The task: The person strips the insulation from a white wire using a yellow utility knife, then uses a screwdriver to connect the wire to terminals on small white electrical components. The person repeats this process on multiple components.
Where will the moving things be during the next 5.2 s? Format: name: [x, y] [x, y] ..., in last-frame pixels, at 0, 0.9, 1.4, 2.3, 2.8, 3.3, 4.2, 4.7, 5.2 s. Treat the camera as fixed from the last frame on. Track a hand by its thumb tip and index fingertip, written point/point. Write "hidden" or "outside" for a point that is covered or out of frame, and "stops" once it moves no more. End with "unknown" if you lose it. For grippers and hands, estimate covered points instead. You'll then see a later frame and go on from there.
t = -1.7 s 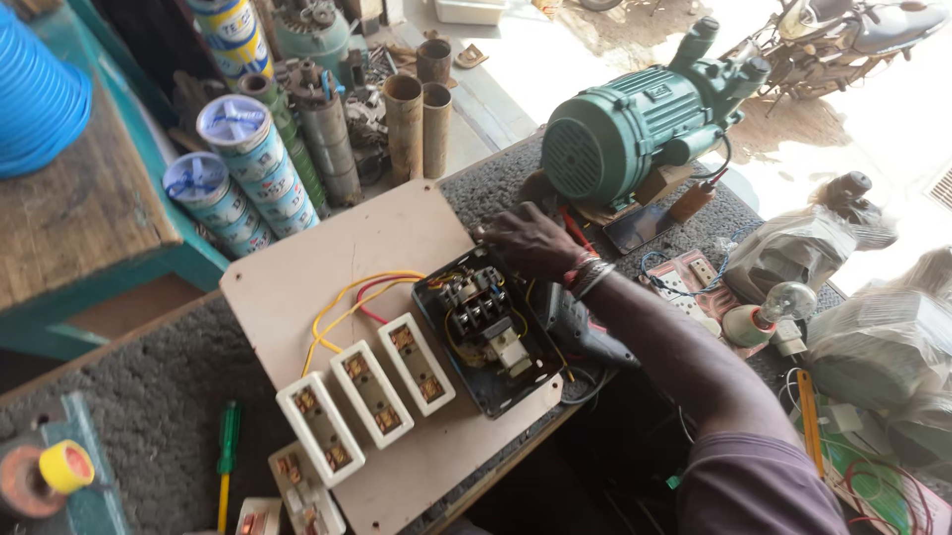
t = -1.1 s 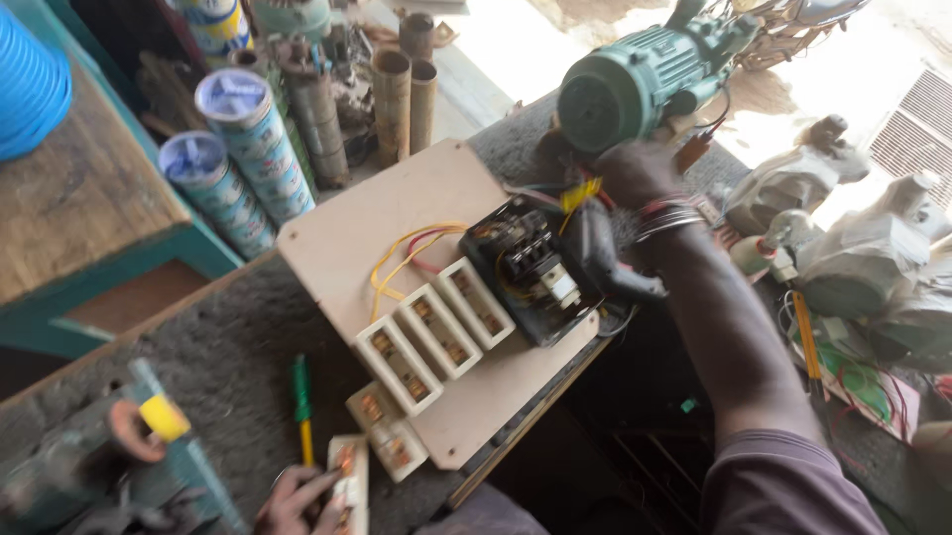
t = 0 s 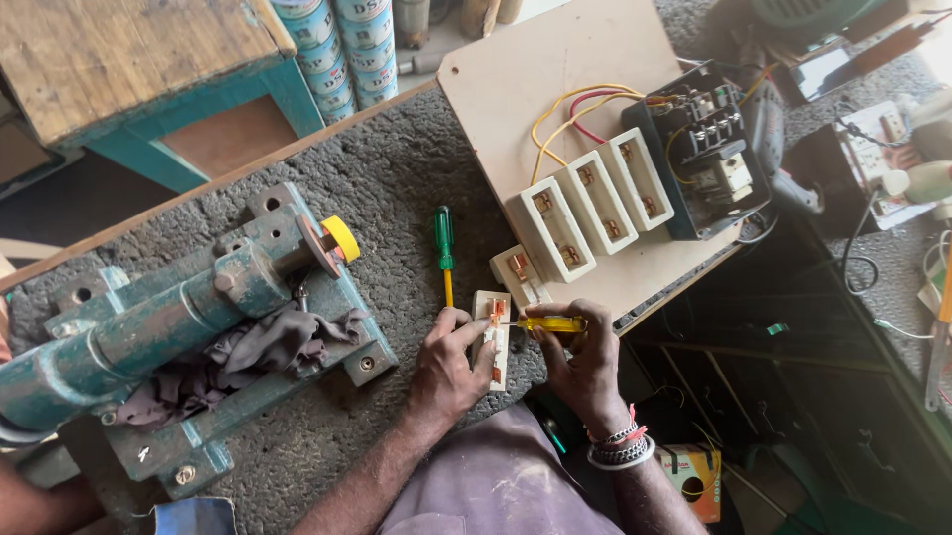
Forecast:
small yellow screwdriver: [547, 324] [537, 344] [538, 343] [543, 335] [538, 332] [532, 336] [528, 342] [529, 345] hidden
left hand: [494, 346]/[483, 323] [494, 343]/[485, 323] [497, 336]/[479, 313] [495, 339]/[482, 318] [492, 336]/[478, 292] [495, 337]/[477, 291] [495, 336]/[479, 331] [494, 336]/[478, 326] [497, 336]/[478, 315]
right hand: [539, 327]/[564, 309] [519, 341]/[536, 334] [524, 346]/[551, 332] [525, 334]/[552, 321] [522, 331]/[553, 327] [522, 335]/[543, 326] [513, 342]/[532, 335] [526, 344]/[549, 347] [521, 320]/[476, 299]

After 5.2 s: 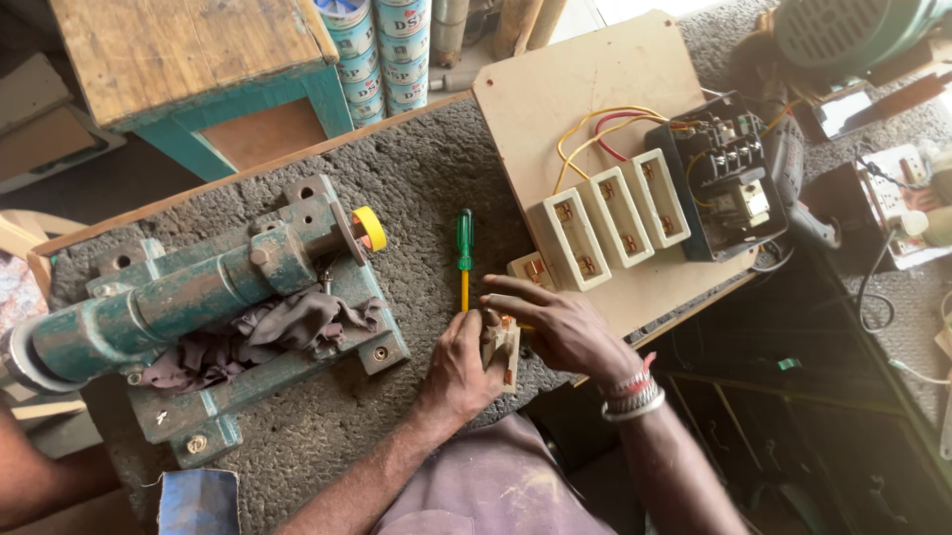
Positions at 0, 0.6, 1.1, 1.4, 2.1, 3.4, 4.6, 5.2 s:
small yellow screwdriver: hidden hidden hidden hidden [583, 317] [540, 339] [533, 337] [531, 342]
left hand: [508, 341]/[492, 319] [491, 371]/[490, 345] [487, 381]/[486, 358] [467, 378]/[481, 359] [461, 418]/[446, 342] [511, 351]/[504, 336] stops
right hand: [533, 326]/[492, 301] [536, 338]/[517, 324] [534, 339]/[514, 324] [540, 340]/[514, 324] [568, 335]/[560, 290] [524, 342]/[536, 318] [518, 344]/[547, 327] [518, 341]/[544, 325]

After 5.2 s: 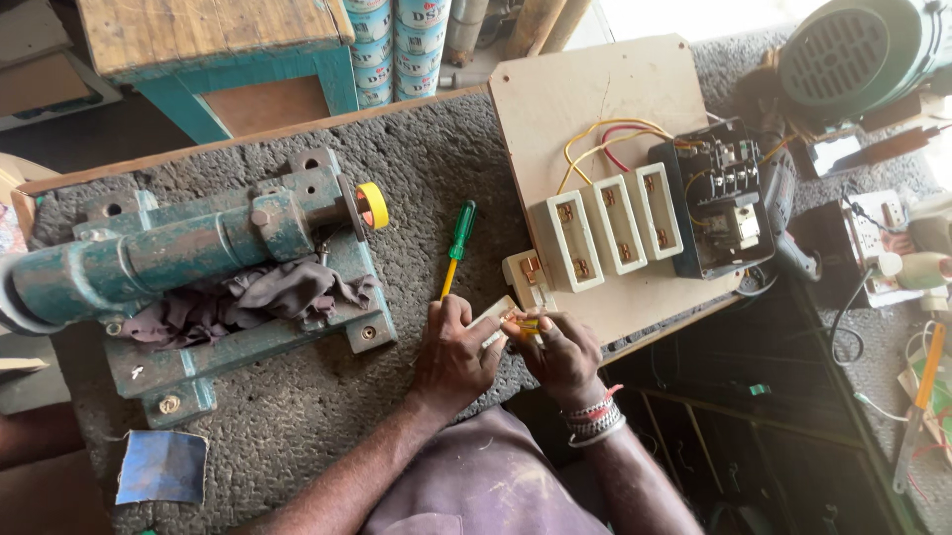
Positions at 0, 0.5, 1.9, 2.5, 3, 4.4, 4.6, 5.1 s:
small yellow screwdriver: [530, 328] [517, 333] [522, 324] [529, 327] [558, 334] [556, 367] [554, 352] [547, 369]
white ceramic fuse carrier: [495, 324] [492, 326] [495, 324] [503, 340] [483, 345] [500, 356] stops
thin white wire: hidden hidden hidden hidden hidden [444, 447] [452, 450] [463, 444]
left hand: [499, 340]/[497, 323] [499, 341]/[492, 328] [501, 340]/[491, 328] [505, 345]/[501, 321] [477, 376]/[468, 332] [503, 363]/[495, 315] [517, 357]/[505, 315] [514, 343]/[500, 321]
right hand: [515, 328]/[545, 311] [509, 334]/[522, 316] [537, 332]/[508, 308] [534, 334]/[514, 304] [542, 350]/[538, 324] [525, 380]/[525, 372] [530, 357]/[521, 339] [531, 356]/[530, 343]

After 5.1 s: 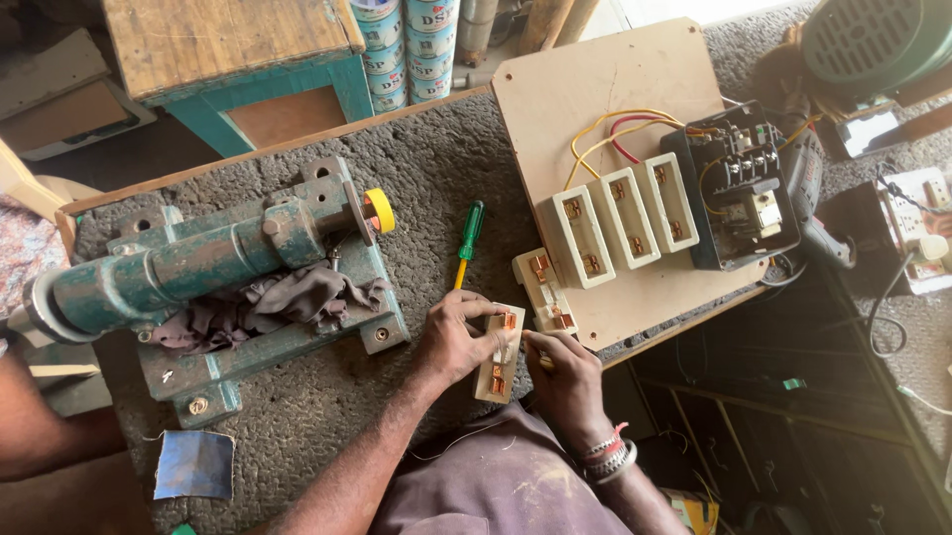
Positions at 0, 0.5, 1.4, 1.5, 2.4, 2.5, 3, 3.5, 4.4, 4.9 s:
small yellow screwdriver: [544, 360] [544, 366] [551, 365] [552, 364] [547, 371] [545, 367] [577, 339] [534, 364] hidden hidden
thin white wire: [464, 435] [461, 438] [465, 432] [466, 432] [466, 428] [489, 419] hidden hidden [538, 415] [520, 418]
left hand: [513, 335]/[500, 314] [503, 339]/[499, 316] [497, 315]/[516, 314] [502, 316]/[521, 314] [498, 356]/[492, 331] [509, 373]/[500, 341] [497, 361]/[491, 335] [518, 418]/[492, 329] [507, 405]/[489, 329] [501, 399]/[492, 329]
right hand: [528, 348]/[526, 334] [541, 370]/[520, 343] [545, 376]/[516, 341] [545, 376]/[517, 340] [543, 376]/[517, 339] [539, 376]/[517, 340] [577, 340]/[567, 310] [535, 374]/[518, 342] [550, 362]/[508, 329] [556, 359]/[510, 329]

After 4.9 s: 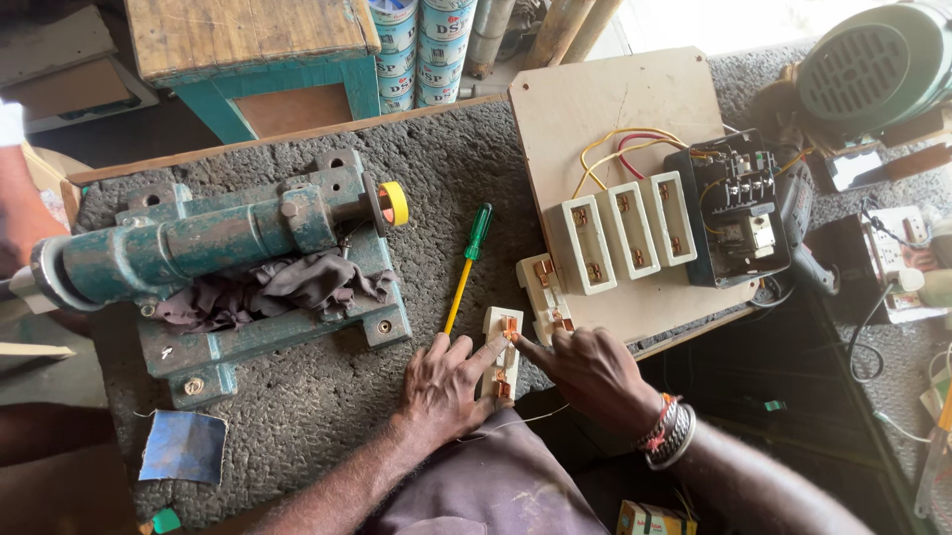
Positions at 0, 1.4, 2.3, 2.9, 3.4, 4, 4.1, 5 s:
small yellow screwdriver: hidden [544, 367] [543, 379] [544, 382] [569, 369] [559, 364] [548, 362] [536, 365]
white ceramic fuse carrier: [501, 355] [501, 355] [508, 369] stops
thin white wire: [524, 421] [442, 450] [414, 432] [416, 434] [422, 428] [423, 428] [422, 430] [425, 421]
left hand: [504, 401]/[499, 332] [511, 368]/[495, 339] [504, 361]/[496, 354] stops
right hand: [559, 365]/[517, 333] [530, 370]/[505, 348] [506, 390]/[527, 341] [522, 395]/[533, 354] [562, 372]/[582, 358] [538, 367]/[571, 344] [525, 365]/[566, 348] [520, 365]/[542, 348]

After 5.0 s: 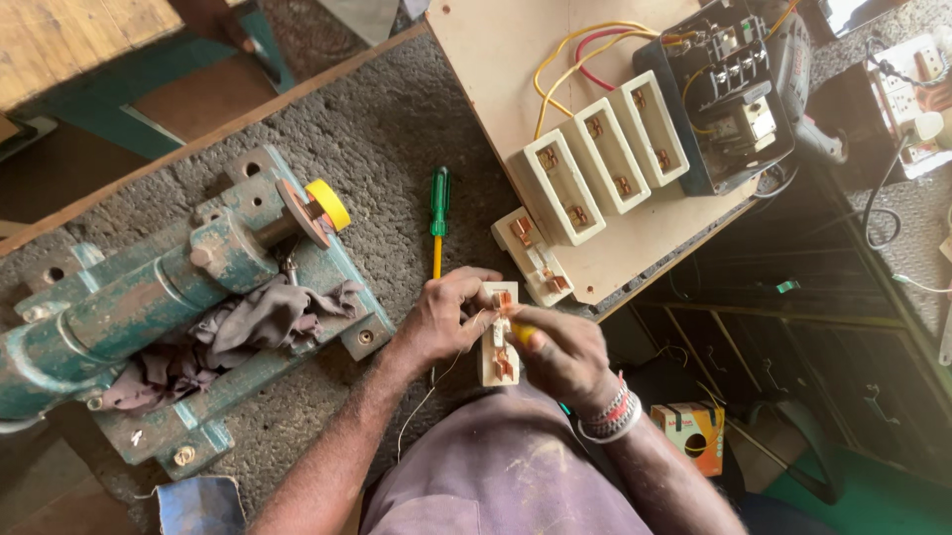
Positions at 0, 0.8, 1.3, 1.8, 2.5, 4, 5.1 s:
small yellow screwdriver: [525, 334] [519, 323] [524, 317] [515, 319] [531, 313] [522, 328] [523, 313]
left hand: [497, 313]/[483, 306] [494, 311]/[488, 287] [494, 311]/[480, 304] stops
right hand: [510, 332]/[528, 321] [517, 328]/[536, 318] [518, 323]/[548, 306] [511, 323]/[527, 304] [522, 318]/[553, 308] [517, 330]/[519, 317] [512, 315]/[516, 291]

